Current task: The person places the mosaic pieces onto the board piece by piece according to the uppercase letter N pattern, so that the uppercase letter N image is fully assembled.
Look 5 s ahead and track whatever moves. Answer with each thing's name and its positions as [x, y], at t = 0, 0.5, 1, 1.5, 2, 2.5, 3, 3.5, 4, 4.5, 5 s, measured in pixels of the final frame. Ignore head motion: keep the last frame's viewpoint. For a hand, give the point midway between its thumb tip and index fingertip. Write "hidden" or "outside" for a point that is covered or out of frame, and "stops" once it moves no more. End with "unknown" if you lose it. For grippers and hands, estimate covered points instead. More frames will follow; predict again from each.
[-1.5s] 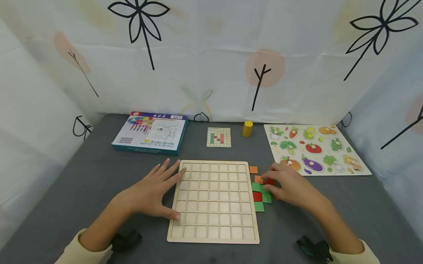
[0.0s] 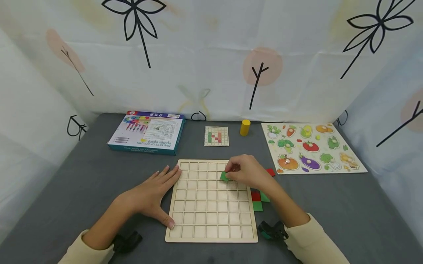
green square tile: [225, 177] [201, 178] [191, 183] stops
green square tile: [258, 206] [258, 206] [258, 206] [258, 206] [258, 207] [257, 208] [259, 208] [256, 196] [221, 191] [190, 194] [190, 195]
right hand: [226, 177] [200, 178] [190, 182] [192, 187] [220, 191] [257, 209] [259, 209] [256, 196] [222, 190] [191, 192] [191, 195]

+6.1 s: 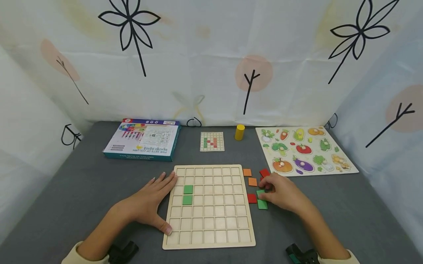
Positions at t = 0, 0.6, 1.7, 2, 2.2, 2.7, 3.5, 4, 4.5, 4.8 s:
green square tile: [261, 194] [261, 195] [203, 200] [189, 209] [186, 212] stops
green square tile: [262, 205] [262, 205] [262, 205] [262, 205] [262, 205] [262, 205] [262, 206] [263, 208] [248, 205] [228, 208]
right hand: [258, 194] [260, 195] [202, 199] [189, 207] [186, 211] [185, 213] [255, 209] [260, 210] [248, 205] [229, 207]

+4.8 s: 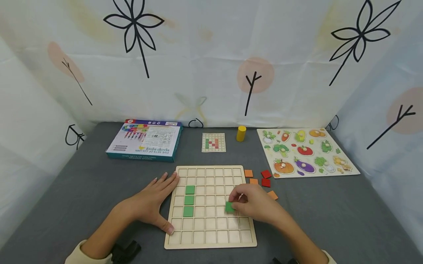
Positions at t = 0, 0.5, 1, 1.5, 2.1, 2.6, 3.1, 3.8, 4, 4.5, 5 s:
green square tile: [229, 208] [194, 217] [187, 224] stops
red square tile: [253, 199] [253, 199] [253, 199] [253, 199] [252, 198] [253, 198] [248, 193] [201, 198] stops
right hand: [230, 207] [194, 215] [186, 223] [198, 220] [249, 200] [252, 201] [248, 194] [202, 198] [199, 199] [204, 198] [253, 185]

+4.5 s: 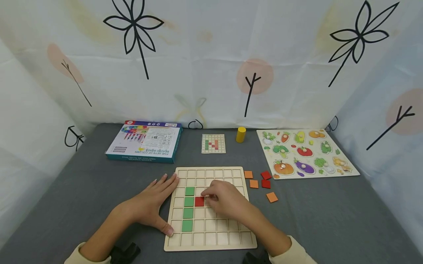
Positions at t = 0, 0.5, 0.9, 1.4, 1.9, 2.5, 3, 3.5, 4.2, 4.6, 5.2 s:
red square tile: [266, 184] [265, 184] [265, 184] [262, 185] [251, 188] [215, 205] [210, 213] stops
red square tile: [266, 175] [266, 175] [266, 175] [266, 175] [266, 175] [266, 175] [266, 175] [266, 178] [266, 182] [262, 185] [242, 198]
right hand: [204, 199] [253, 187] [263, 188] [263, 186] [251, 188] [215, 204] [209, 215] [248, 181] [264, 185] [263, 184] [242, 197]

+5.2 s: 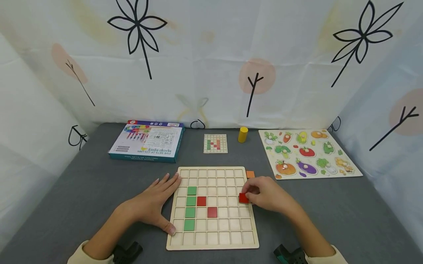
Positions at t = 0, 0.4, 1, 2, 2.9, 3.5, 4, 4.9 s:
red square tile: [244, 198] [226, 214] [223, 225] stops
orange square tile: [274, 198] [274, 198] [274, 198] [265, 198] [225, 207] [222, 213] stops
right hand: [244, 196] [228, 212] [223, 224] [263, 200] [226, 206] [219, 214] [240, 190] [255, 185]

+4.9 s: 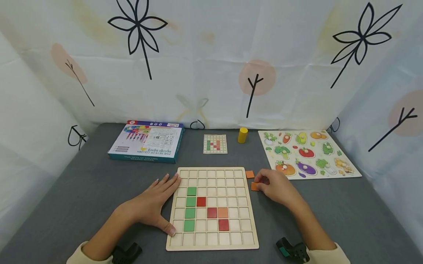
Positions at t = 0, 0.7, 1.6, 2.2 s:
orange square tile: [255, 186] [229, 192] [222, 202] [222, 202]
right hand: [255, 185] [229, 192] [223, 198] unknown

